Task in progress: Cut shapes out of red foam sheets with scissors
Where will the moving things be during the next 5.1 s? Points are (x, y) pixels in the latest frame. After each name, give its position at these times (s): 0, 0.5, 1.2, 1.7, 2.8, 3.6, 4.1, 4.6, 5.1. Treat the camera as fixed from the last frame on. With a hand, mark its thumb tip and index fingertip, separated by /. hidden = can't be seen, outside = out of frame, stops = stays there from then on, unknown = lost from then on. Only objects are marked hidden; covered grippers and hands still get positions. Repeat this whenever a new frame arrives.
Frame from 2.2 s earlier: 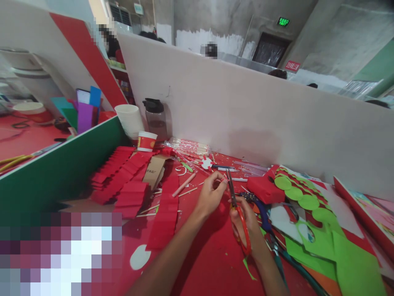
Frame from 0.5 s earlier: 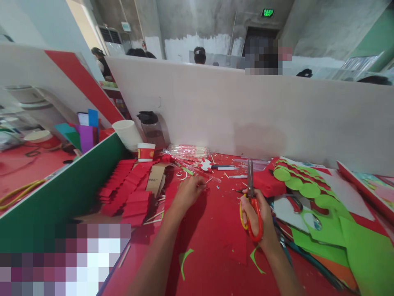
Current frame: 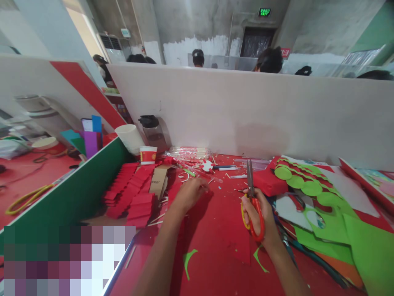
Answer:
scissors with red and yellow handles: (252, 202) (254, 203) (255, 204) (254, 204) (254, 204) (255, 206) (255, 205) (262, 205) (291, 208)

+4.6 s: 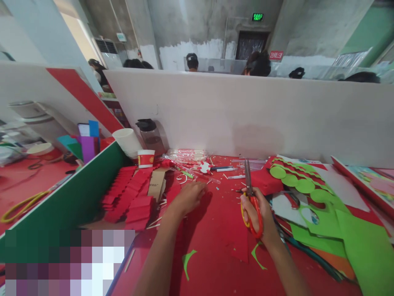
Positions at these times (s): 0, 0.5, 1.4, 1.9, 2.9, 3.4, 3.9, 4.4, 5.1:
scissors with red and yellow handles: (251, 201) (252, 199) (256, 197) (263, 200) (247, 215) (254, 216) stops
pink pen: hidden hidden (190, 193) (190, 193) (190, 193) (189, 188) (247, 204) (258, 201) (228, 204)
flat red foam sheet: (237, 242) (237, 242) (237, 242) (237, 242) (237, 242) (237, 242) (237, 242) (237, 242) (216, 236)
left hand: (201, 192)/(205, 196) (199, 196)/(203, 197) (219, 204)/(221, 197) (230, 219)/(229, 209) (184, 193)/(179, 191) (180, 193)/(183, 191) (232, 211)/(232, 205) (213, 255)/(207, 219) (205, 232)/(199, 219)
right hand: (240, 196)/(242, 194) (241, 195)/(244, 192) (252, 197)/(252, 192) (256, 197)/(256, 192) (253, 219)/(249, 211) (247, 205)/(246, 205) (239, 199)/(228, 196) (256, 191)/(245, 196) (223, 209)/(215, 204)

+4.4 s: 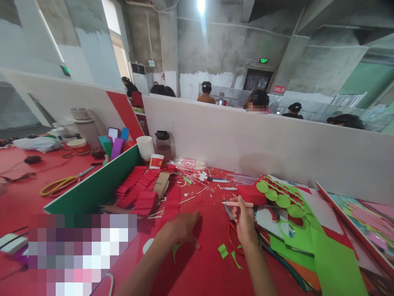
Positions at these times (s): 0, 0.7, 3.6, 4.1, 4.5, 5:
pink pen: (238, 204) (215, 203) (210, 209) (215, 206) (208, 207) (216, 205)
flat red foam sheet: (211, 232) (202, 229) (202, 235) stops
left hand: (198, 250)/(198, 220) (194, 230)/(190, 219) unknown
right hand: (239, 197)/(231, 201) (211, 210)/(206, 205) (204, 213)/(205, 217) (208, 207)/(210, 214) (202, 209)/(202, 215) (208, 208)/(209, 213)

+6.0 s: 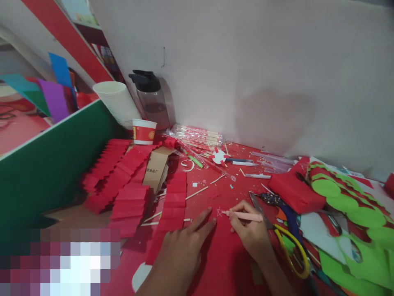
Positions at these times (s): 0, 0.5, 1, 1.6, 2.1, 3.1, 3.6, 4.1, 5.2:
pink pen: (243, 215) (241, 214) (244, 216) (243, 216) (241, 215) (240, 216) (249, 212) (246, 212) (232, 218)
left hand: (188, 251)/(214, 222) (187, 252)/(214, 221) (188, 250)/(214, 222) (188, 250)/(214, 221) (189, 249)/(214, 222) (189, 249)/(214, 223) (189, 249)/(214, 223) (195, 227)/(204, 204) (212, 232)/(225, 218)
right hand: (229, 212)/(231, 219) (227, 211)/(229, 217) (230, 214)/(234, 222) (230, 215)/(233, 222) (227, 216)/(231, 222) (227, 215)/(230, 221) (235, 208)/(237, 214) (240, 208)/(241, 212) (232, 230)/(227, 236)

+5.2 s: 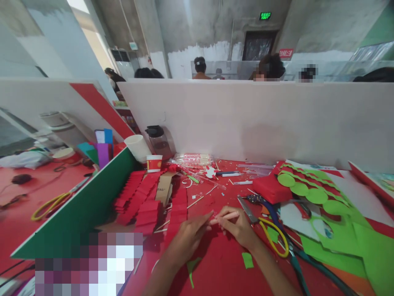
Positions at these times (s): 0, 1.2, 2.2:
pink pen: (225, 218) (225, 190) (225, 190)
left hand: (207, 227)/(217, 217) (200, 219)/(200, 213) (202, 220)/(207, 212)
right hand: (217, 218)/(217, 226) (222, 214)/(212, 204) (216, 217)/(211, 202)

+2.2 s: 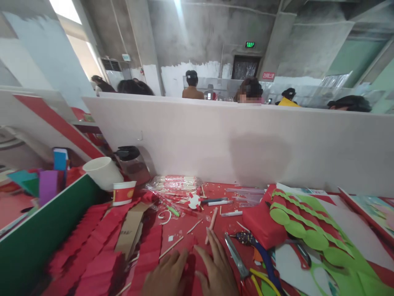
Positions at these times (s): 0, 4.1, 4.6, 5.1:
scissors with red and yellow handles: (248, 274) hidden outside outside
flat red foam sheet: (191, 273) (188, 256) (189, 254) (192, 249)
left hand: (180, 276)/(189, 259) (195, 266)/(195, 248) (195, 264)/(194, 248) (192, 259)/(186, 254)

